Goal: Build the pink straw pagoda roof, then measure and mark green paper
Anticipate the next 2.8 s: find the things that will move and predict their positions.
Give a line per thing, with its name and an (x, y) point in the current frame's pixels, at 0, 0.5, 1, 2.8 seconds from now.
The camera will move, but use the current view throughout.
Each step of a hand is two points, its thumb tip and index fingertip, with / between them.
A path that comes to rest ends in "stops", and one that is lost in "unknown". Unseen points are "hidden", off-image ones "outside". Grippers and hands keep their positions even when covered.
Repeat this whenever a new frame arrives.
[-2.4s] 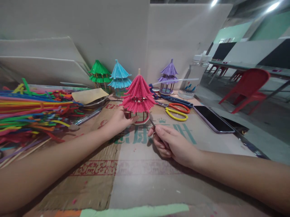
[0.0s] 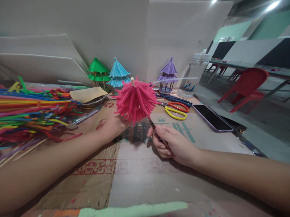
pink straw pagoda: (135, 101) (137, 102) (136, 102) (137, 94)

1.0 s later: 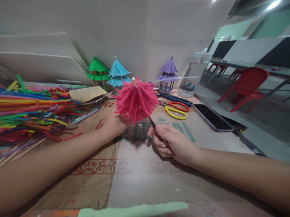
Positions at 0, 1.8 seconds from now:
pink straw pagoda: (136, 101) (137, 93)
left hand: (135, 116)/(133, 117) (136, 113)/(131, 109)

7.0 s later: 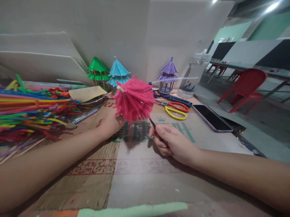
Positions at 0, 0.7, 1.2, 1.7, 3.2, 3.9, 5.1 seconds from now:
small thread snips: (155, 128) (156, 129) (155, 128) (153, 127) (153, 127) (159, 126) (164, 116)
right hand: (154, 125)/(152, 136) (154, 125)/(151, 136) (153, 125)/(151, 137) (153, 127)/(149, 138) (152, 128)/(149, 137) (156, 122)/(153, 132) (161, 110)/(157, 116)

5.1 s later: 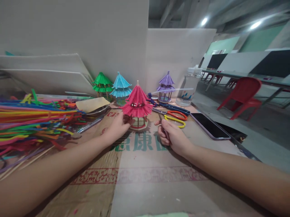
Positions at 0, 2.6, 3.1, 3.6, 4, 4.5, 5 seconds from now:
short pink straw piece: hidden hidden hidden (145, 52) (146, 80) (140, 83) (140, 82)
left hand: (134, 121)/(133, 115) (77, 145)/(77, 148) unknown
right hand: (159, 119)/(156, 125) (164, 121)/(160, 119) (166, 115)/(164, 117) (138, 68)/(135, 71) (148, 79)/(147, 81) (145, 75)/(146, 79) (141, 79)/(142, 82)

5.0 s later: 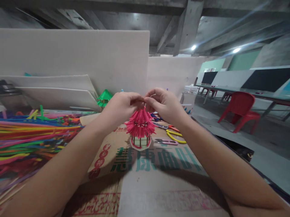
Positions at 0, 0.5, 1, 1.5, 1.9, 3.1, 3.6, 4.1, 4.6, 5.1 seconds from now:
blue hot glue gun: (155, 117) (155, 117) (153, 115) (153, 110) (156, 102) (165, 88) (159, 99) hidden (163, 101) (160, 100)
left hand: (144, 104)/(145, 106) (137, 100)/(136, 103) (146, 109)/(145, 111) (143, 101)/(142, 103) (142, 105)/(141, 106) (140, 103)/(138, 104) stops
right hand: (145, 99)/(146, 102) (155, 114)/(158, 113) (151, 119)/(152, 117) (153, 114)/(155, 112) (154, 106)/(156, 105) (159, 93)/(161, 92) (163, 100)/(159, 104) (167, 101)/(164, 106) (162, 108)/(168, 117) (159, 112)/(163, 111)

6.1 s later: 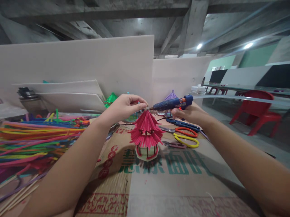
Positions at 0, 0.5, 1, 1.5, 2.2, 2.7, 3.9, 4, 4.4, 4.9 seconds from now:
right hand: (167, 113)/(170, 114) (168, 112)/(173, 116) (167, 111)/(175, 119) (169, 110)/(169, 119) (168, 110)/(169, 118) (169, 109)/(175, 119) (168, 111)/(173, 116) (168, 111)/(174, 116) (168, 110)/(174, 116) (167, 111)/(178, 119)

